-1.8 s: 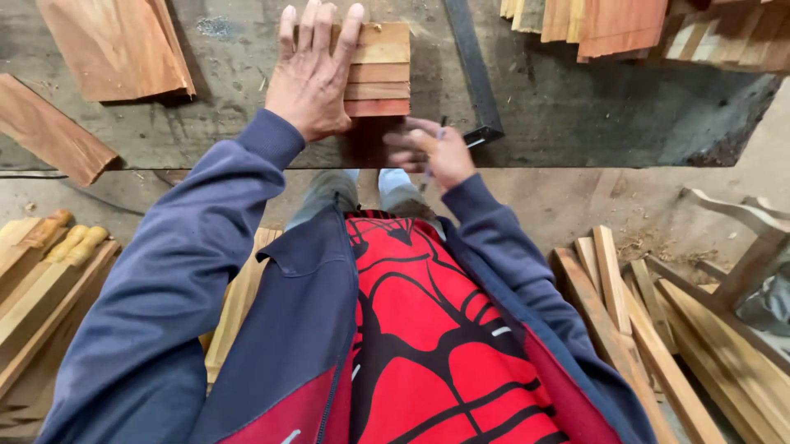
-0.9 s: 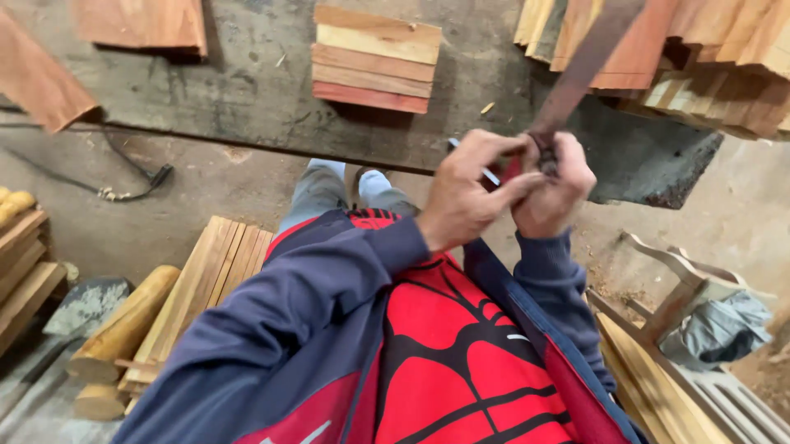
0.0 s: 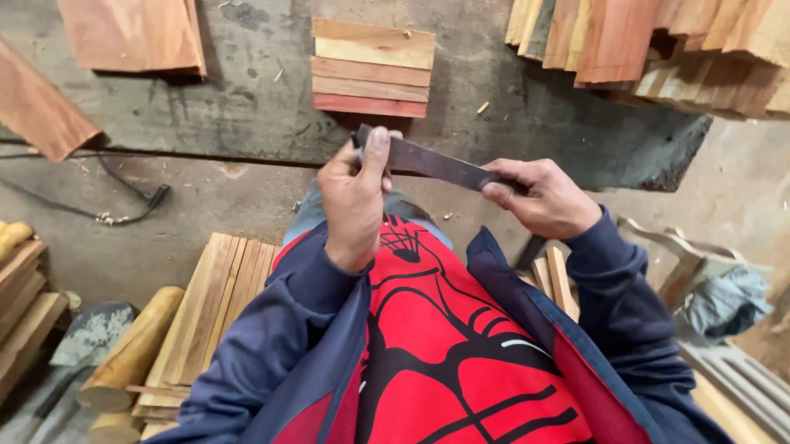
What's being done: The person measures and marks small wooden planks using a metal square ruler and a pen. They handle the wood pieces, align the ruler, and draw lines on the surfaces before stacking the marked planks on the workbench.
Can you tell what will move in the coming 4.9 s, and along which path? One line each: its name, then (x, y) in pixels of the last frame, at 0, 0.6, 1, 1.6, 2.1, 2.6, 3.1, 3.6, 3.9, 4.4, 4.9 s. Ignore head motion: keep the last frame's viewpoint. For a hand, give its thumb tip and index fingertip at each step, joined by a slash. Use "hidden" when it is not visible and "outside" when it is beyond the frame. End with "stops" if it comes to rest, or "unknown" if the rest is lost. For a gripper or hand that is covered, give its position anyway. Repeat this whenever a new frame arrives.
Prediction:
metal try square ruler: (438, 165) (481, 118) (487, 85) (479, 79) stops
silver pen with black tip: (359, 153) (373, 141) (379, 103) (396, 111) (406, 116) stops
left hand: (383, 133)/(395, 146) (384, 141)/(392, 128) (380, 100)/(387, 84) (405, 103)/(405, 86) (418, 113)/(419, 96) stops
right hand: (484, 189)/(480, 185) (457, 136)/(459, 122) (470, 110)/(469, 88) (465, 104)/(462, 85) stops

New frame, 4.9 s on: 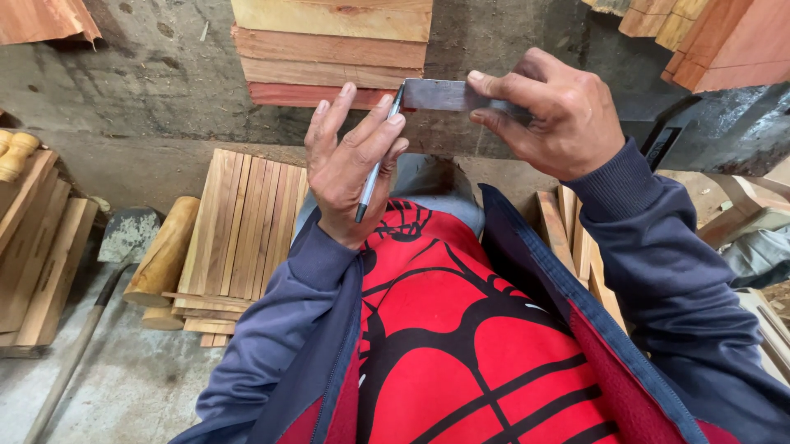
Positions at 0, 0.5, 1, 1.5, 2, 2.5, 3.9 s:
metal try square ruler: (494, 101) (492, 102) (493, 102) (517, 117) (207, 78) (131, 76) (269, 129)
silver pen with black tip: (380, 153) (380, 152) (379, 152) (465, 232) (309, 247) (290, 249) (330, 198)
left hand: (398, 143)/(402, 122) (398, 139)/(402, 122) (396, 142)/(402, 123) (460, 236)/(473, 206) (306, 230)/(296, 201) (298, 244)/(260, 199) (275, 215)/(291, 160)
right hand: (473, 113)/(475, 80) (472, 111)/(474, 79) (473, 112)/(475, 80) (551, 62)/(621, 48) (370, 95)/(378, 57) (428, 87)/outside (317, 203)/(307, 184)

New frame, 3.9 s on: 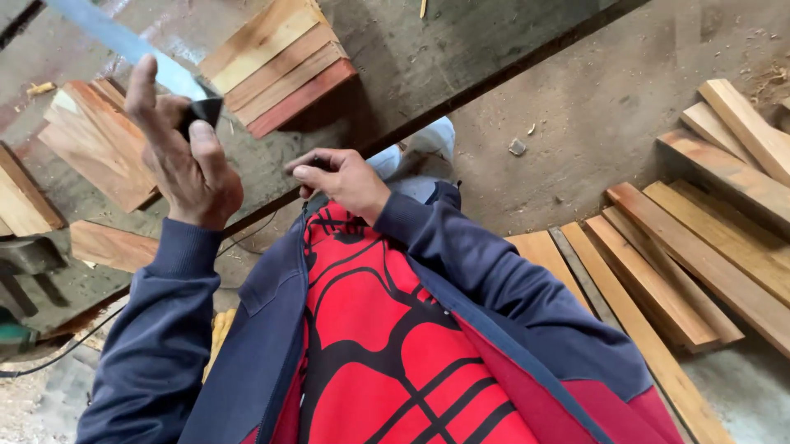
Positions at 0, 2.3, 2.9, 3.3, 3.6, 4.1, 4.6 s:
metal try square ruler: (123, 43) (570, 104) (532, 103) (416, 106) (312, 70) (290, 34) (298, 37)
silver pen with black tip: (309, 164) (561, 223) (525, 210) (447, 187) (370, 161) (354, 130) (357, 124)
left hand: (194, 127)/(152, 62) (300, 173)/(286, 191) (303, 209)/(282, 202) (350, 206)/(279, 163) (327, 154)/(265, 61) (312, 96)/(292, 38) (310, 93)/(294, 37)
right hand: (295, 167)/(288, 162) (564, 197)/(570, 193) (532, 178)/(542, 181) (438, 154)/(441, 145) (343, 125)/(348, 113) (330, 100)/(338, 107) (333, 100)/(335, 100)

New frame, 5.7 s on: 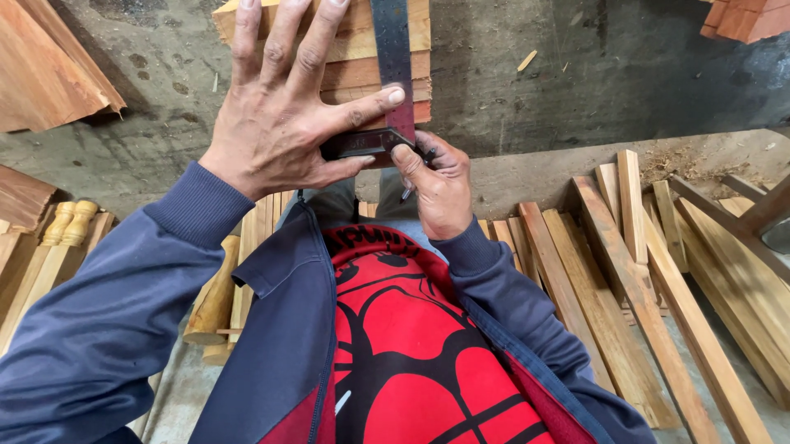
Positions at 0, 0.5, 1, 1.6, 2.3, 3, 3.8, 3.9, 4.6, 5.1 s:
metal try square ruler: (393, 62) (393, 63) (393, 62) (392, 61) (387, 61) (387, 69) (391, 73) (391, 73) (386, 66) (384, 45)
silver pen with black tip: (412, 185) (412, 184) (411, 186) (422, 152) (431, 61) (435, 112) (445, 187) (446, 191) (450, 61) (420, 179)
left hand: (381, 147)/(405, 83) (385, 147)/(404, 83) (376, 149)/(404, 82) (367, 150)/(403, 80) (360, 160)/(393, 91) (357, 157)/(393, 93) (364, 158)/(396, 92) (365, 158)/(395, 94) (362, 160)/(394, 95) (378, 169)/(392, 96)
right hand: (398, 147)/(390, 145) (397, 147)/(390, 142) (397, 148)/(390, 142) (402, 153)/(399, 140) (422, 62)/(426, 33) (429, 111)/(419, 94) (440, 188)/(430, 170) (439, 192)/(432, 174) (433, 65)/(442, 28) (392, 137)/(387, 149)

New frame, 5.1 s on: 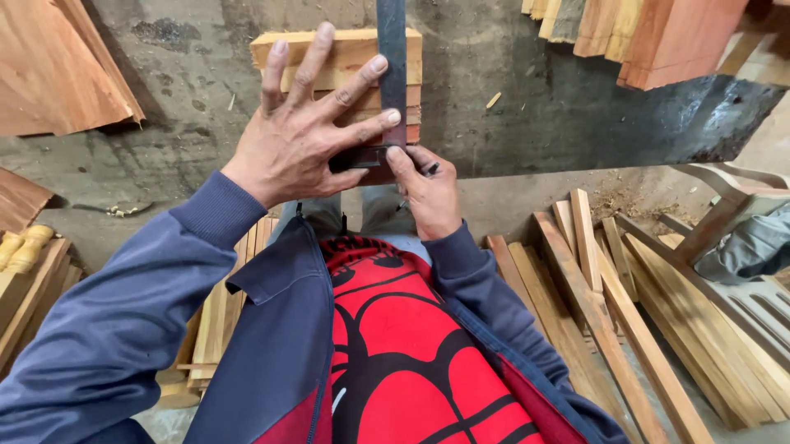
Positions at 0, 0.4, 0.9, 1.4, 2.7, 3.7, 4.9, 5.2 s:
metal try square ruler: (393, 76) (555, 108) (692, 229) (431, 190) (324, 355) (385, 150) (384, 136) (385, 136)
silver pen with black tip: (415, 187) (483, 232) (489, 276) (267, 322) (173, 391) (288, 173) (291, 167) (291, 167)
left hand: (385, 171)/(401, 113) (447, 314)/(431, 296) (465, 304)/(486, 277) (336, 341)/(267, 239) (232, 424)/(227, 390) (297, 166)/(288, 147) (286, 144)/(288, 135) (291, 143)/(290, 135)
right hand: (393, 150)/(387, 162) (489, 207)/(494, 195) (521, 234)/(526, 230) (516, 239)/(510, 249) (347, 315)/(333, 297) (419, 161)/(429, 137) (417, 124)/(414, 124) (416, 125)/(415, 124)

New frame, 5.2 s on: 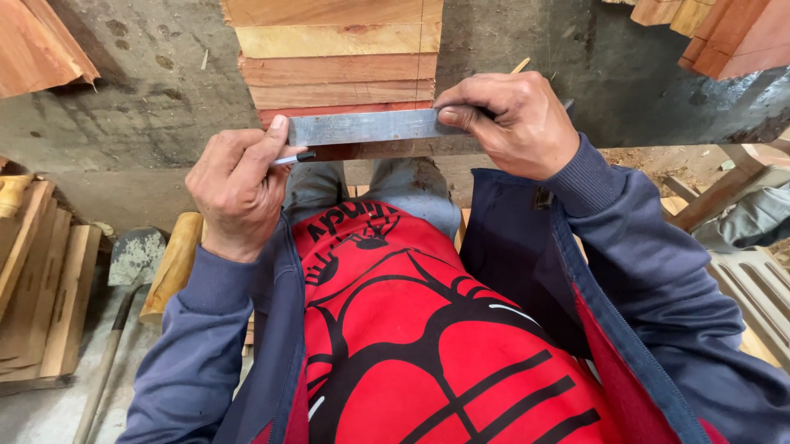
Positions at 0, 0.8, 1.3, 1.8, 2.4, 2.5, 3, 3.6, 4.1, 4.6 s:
metal try square ruler: (401, 125) (402, 123) (402, 124) (401, 124) (403, 124) (403, 125) (405, 125) (406, 127) (389, 128) (384, 128)
silver pen with black tip: (289, 159) (288, 158) (286, 158) (286, 157) (287, 158) (288, 157) (286, 158) (289, 159) (218, 225) (244, 220)
left hand: (287, 129)/(286, 121) (284, 129)/(286, 123) (281, 128)/(286, 125) (283, 129)/(285, 124) (285, 128)/(287, 125) (286, 130)/(286, 123) (283, 129)/(287, 126) (286, 132)/(290, 127) (234, 212)/(222, 165) (259, 218)/(254, 212)

